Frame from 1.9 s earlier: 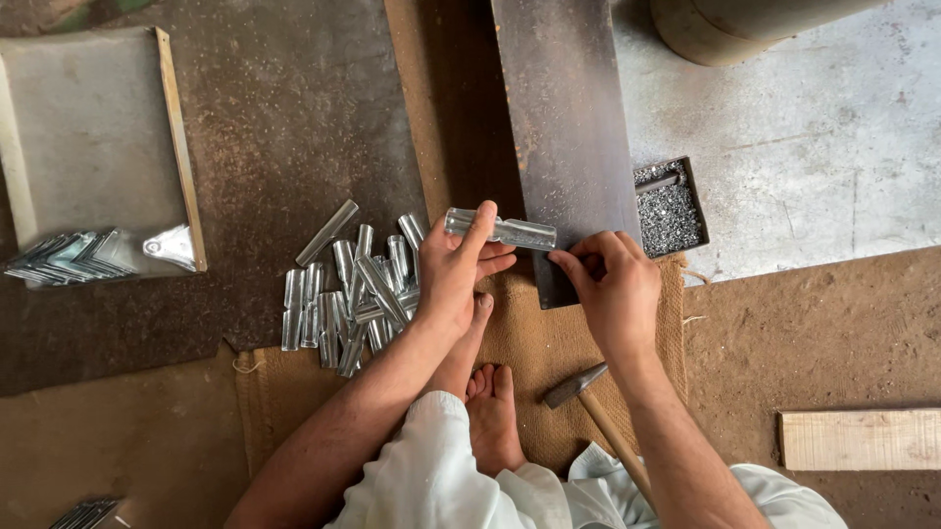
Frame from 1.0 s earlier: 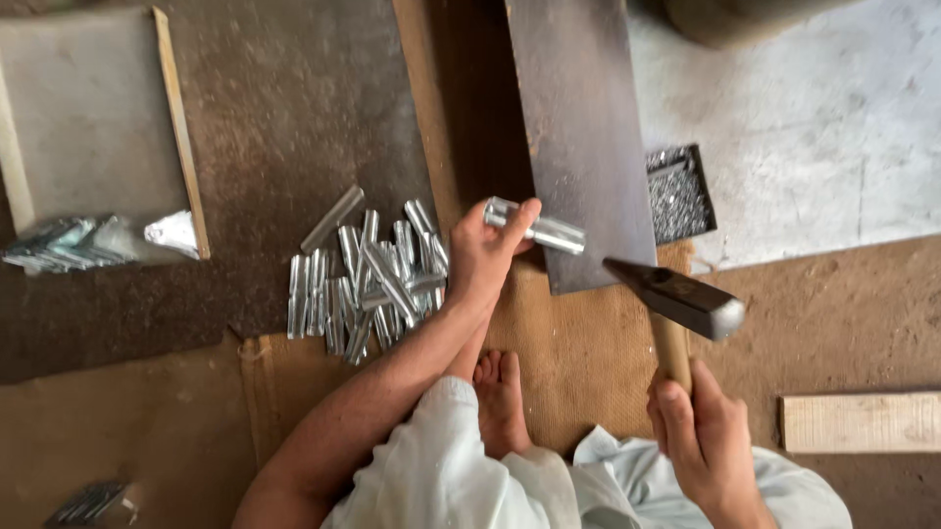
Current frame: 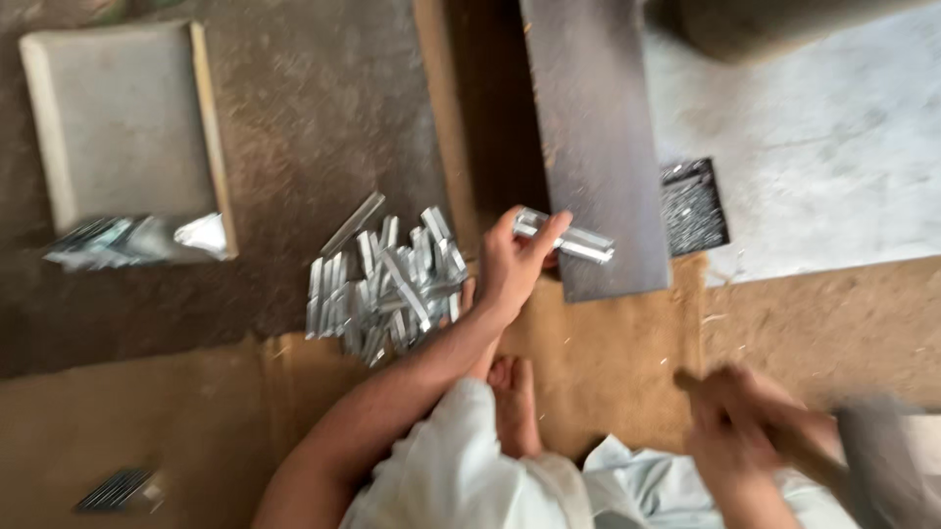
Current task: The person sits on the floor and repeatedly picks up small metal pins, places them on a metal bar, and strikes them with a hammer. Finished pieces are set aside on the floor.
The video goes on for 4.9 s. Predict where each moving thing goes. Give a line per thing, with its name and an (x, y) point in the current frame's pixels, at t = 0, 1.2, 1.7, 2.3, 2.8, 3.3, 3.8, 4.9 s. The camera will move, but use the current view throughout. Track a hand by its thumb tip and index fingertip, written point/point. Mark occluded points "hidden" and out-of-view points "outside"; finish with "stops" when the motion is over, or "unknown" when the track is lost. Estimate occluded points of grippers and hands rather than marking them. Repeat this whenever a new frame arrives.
wooden-handled hammer: (823, 456) (614, 380) (618, 388) (649, 287) (718, 323) (653, 346) (602, 378) (607, 398)
shiny metal hinge piece: (565, 237) (388, 97) stops
shiny metal hinge piece: (353, 223) (531, 214) (569, 239) (570, 240) (573, 241) (573, 243) (551, 249) (547, 225)
left hand: (567, 221)/(555, 236) (532, 234)/(530, 223) (572, 261)/(571, 250) (567, 254)/(575, 243) (565, 262)/(574, 249) (568, 259)/(580, 239) (545, 238)/(533, 241) (533, 211)/(528, 222)
right hand: (706, 399)/(685, 383) (588, 253)/(609, 233) (620, 432)/(624, 434) (656, 339)/(664, 352) (685, 360)/(702, 371) (641, 363)/(642, 373) (598, 374)/(600, 372) (602, 442)/(623, 439)

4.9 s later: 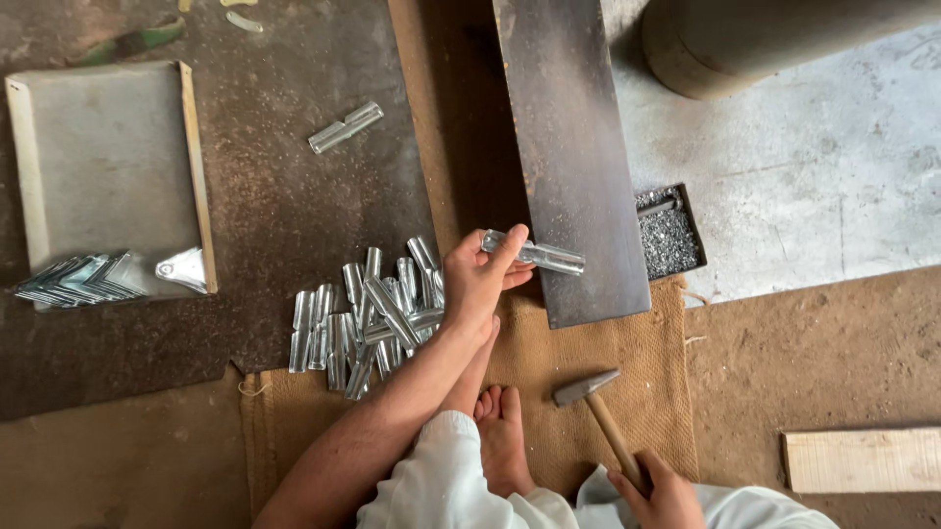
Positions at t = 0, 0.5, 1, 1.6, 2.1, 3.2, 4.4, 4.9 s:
wooden-handled hammer: (607, 426) (665, 356) (803, 422) (604, 422) (604, 422) (674, 358) (617, 433) (617, 433)
shiny metal hinge piece: (534, 253) (535, 254) (546, 256) (342, 122) stops
shiny metal hinge piece: (391, 313) (391, 313) (391, 313) (391, 313) (440, 308) (556, 275) (524, 291) (501, 251)
left hand: (518, 235)/(514, 246) (523, 235)/(518, 248) (537, 237)/(529, 250) (396, 234)/(385, 222) (441, 319)/(456, 302) (557, 294)/(562, 283) (535, 274)/(531, 268) (484, 228)/(485, 239)
right hand: (605, 475)/(628, 470) (648, 383)/(647, 400) (699, 397)/(687, 404) (646, 437)/(635, 426) (597, 306)/(599, 293) (664, 412)/(663, 418) (649, 429)/(637, 418) (570, 278)/(581, 266)

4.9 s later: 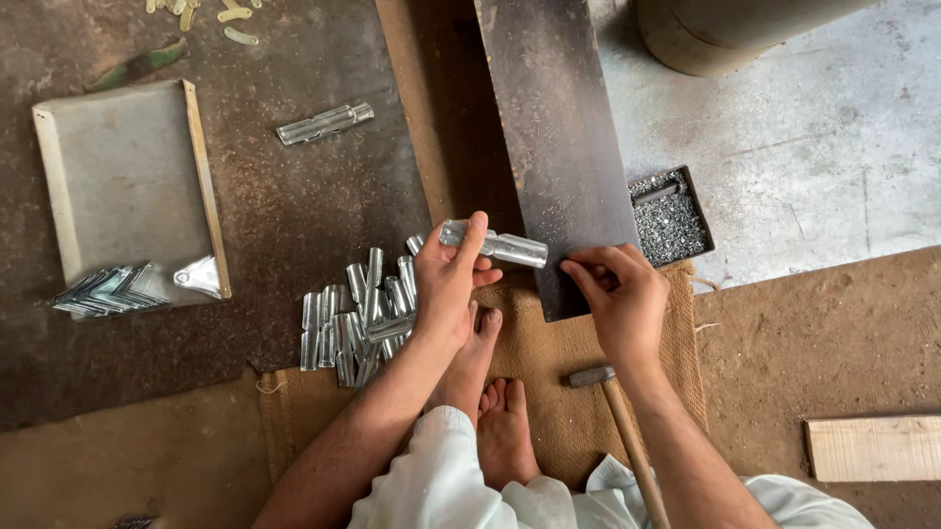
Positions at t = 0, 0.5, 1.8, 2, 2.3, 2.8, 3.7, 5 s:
wooden-handled hammer: (620, 420) (623, 416) (636, 302) (652, 407) (614, 427) (614, 427) (687, 354) hidden
shiny metal hinge piece: (494, 244) (529, 239) (542, 241) (444, 178) (346, 164) stops
shiny metal hinge piece: (397, 326) (397, 326) (397, 326) (397, 326) (416, 324) (484, 275) (548, 263) (501, 287)
left hand: (477, 222)/(480, 232) (514, 223)/(517, 234) (532, 219)/(526, 234) (409, 172)/(429, 200) (429, 328)/(418, 305) (493, 296)/(491, 281) (552, 280)/(557, 271) (512, 255)/(509, 261)
right hand: (566, 267)/(577, 255) (605, 447)/(629, 435) (651, 352)/(664, 352) (654, 438)/(661, 443) (652, 406)/(639, 392) (590, 270)/(604, 264) (682, 388)/(668, 408) (483, 352)/(494, 349)

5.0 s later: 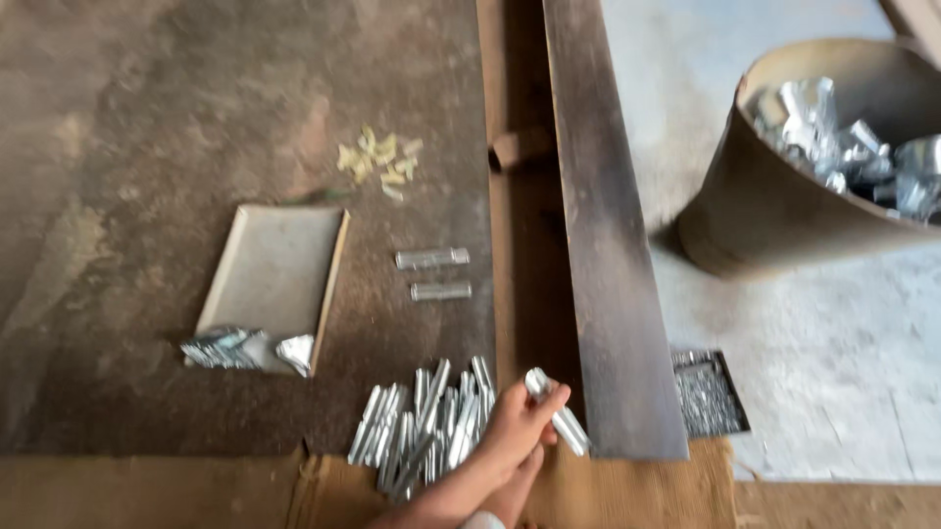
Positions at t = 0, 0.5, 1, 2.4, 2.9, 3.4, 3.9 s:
wooden-handled hammer: hidden hidden outside (689, 497) (703, 495) outside outside
shiny metal hinge piece: (557, 411) (560, 396) (563, 377) (587, 384) (586, 384) (425, 270) (425, 270)

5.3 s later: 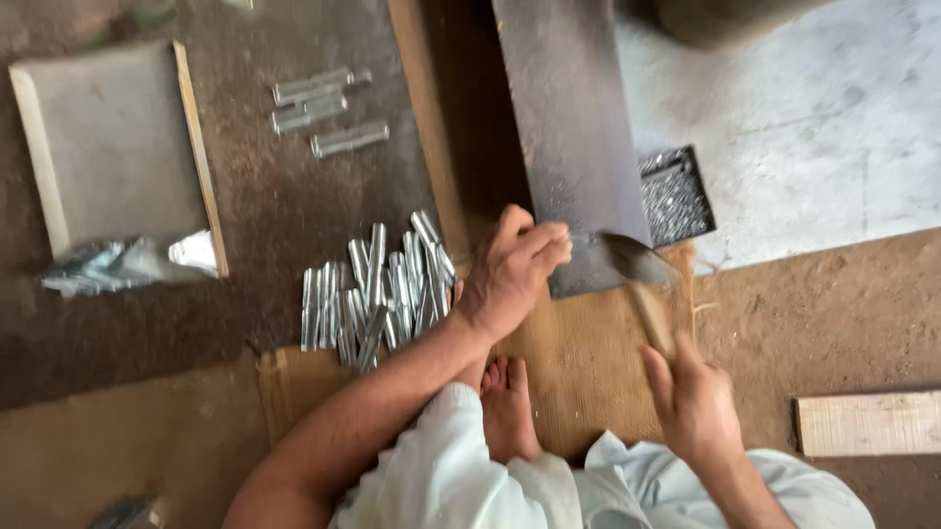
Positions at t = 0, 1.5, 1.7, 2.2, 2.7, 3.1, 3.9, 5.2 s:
wooden-handled hammer: (651, 309) (672, 363) (616, 408) (616, 408) (616, 408) (641, 385) (720, 348) (622, 393)
shiny metal hinge piece: (559, 241) (557, 251) (530, 256) (518, 246) (529, 223) (540, 228) (545, 229) (349, 131)
left hand: (563, 255)/(568, 241) (565, 256)/(566, 239) (546, 251)/(538, 232) (504, 227)/(504, 234) (511, 206)/(508, 217) (528, 209)/(523, 223) (539, 208)/(532, 223) (385, 255)/(358, 247)
right hand: (653, 363)/(668, 385) (647, 386)/(654, 414) (669, 409)/(657, 415) (612, 319)/(612, 306) (584, 300)/(621, 254) (633, 418)/(624, 410) (679, 368)/(697, 376) (657, 222)/(649, 213)

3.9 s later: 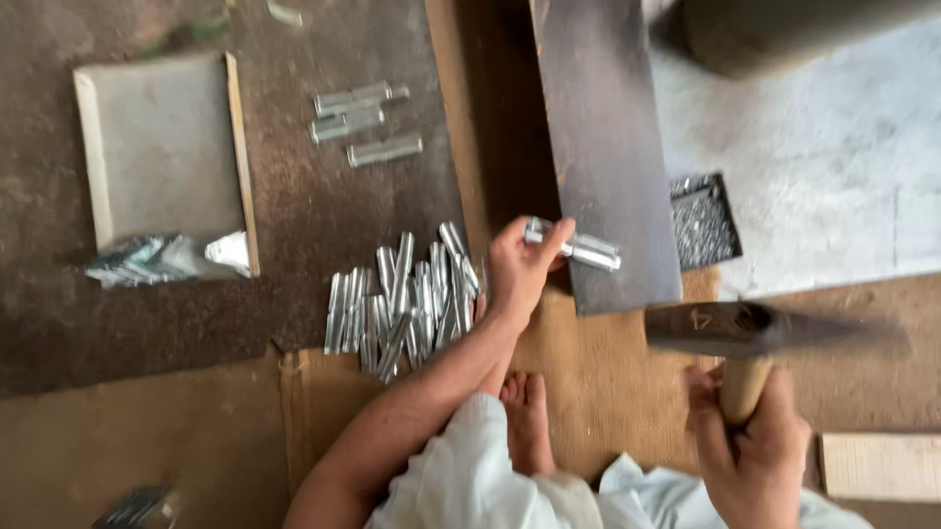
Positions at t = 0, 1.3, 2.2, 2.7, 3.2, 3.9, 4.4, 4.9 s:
wooden-handled hammer: (747, 370) (641, 413) (641, 413) (634, 411) (682, 350) (822, 417) (625, 416) (623, 418)
shiny metal hinge piece: (572, 245) (385, 143) stops
shiny metal hinge piece: hidden (392, 264) (524, 267) (586, 263) (587, 263) (588, 265) (561, 280) (528, 237)
left hand: (566, 224)/(557, 239) (411, 263)/(384, 255) (534, 273)/(525, 264) (596, 283)/(592, 268) (590, 284)/(593, 278) (589, 285)/(588, 278) (577, 280)/(569, 251) (515, 221)/(516, 230)
right hand: (703, 389)/(721, 399) (680, 245)/(672, 235) (623, 273)/(628, 262) (645, 432)/(670, 434) (688, 408)/(686, 449) (704, 427)/(711, 440) (655, 435)/(659, 441) (602, 280)/(621, 266)

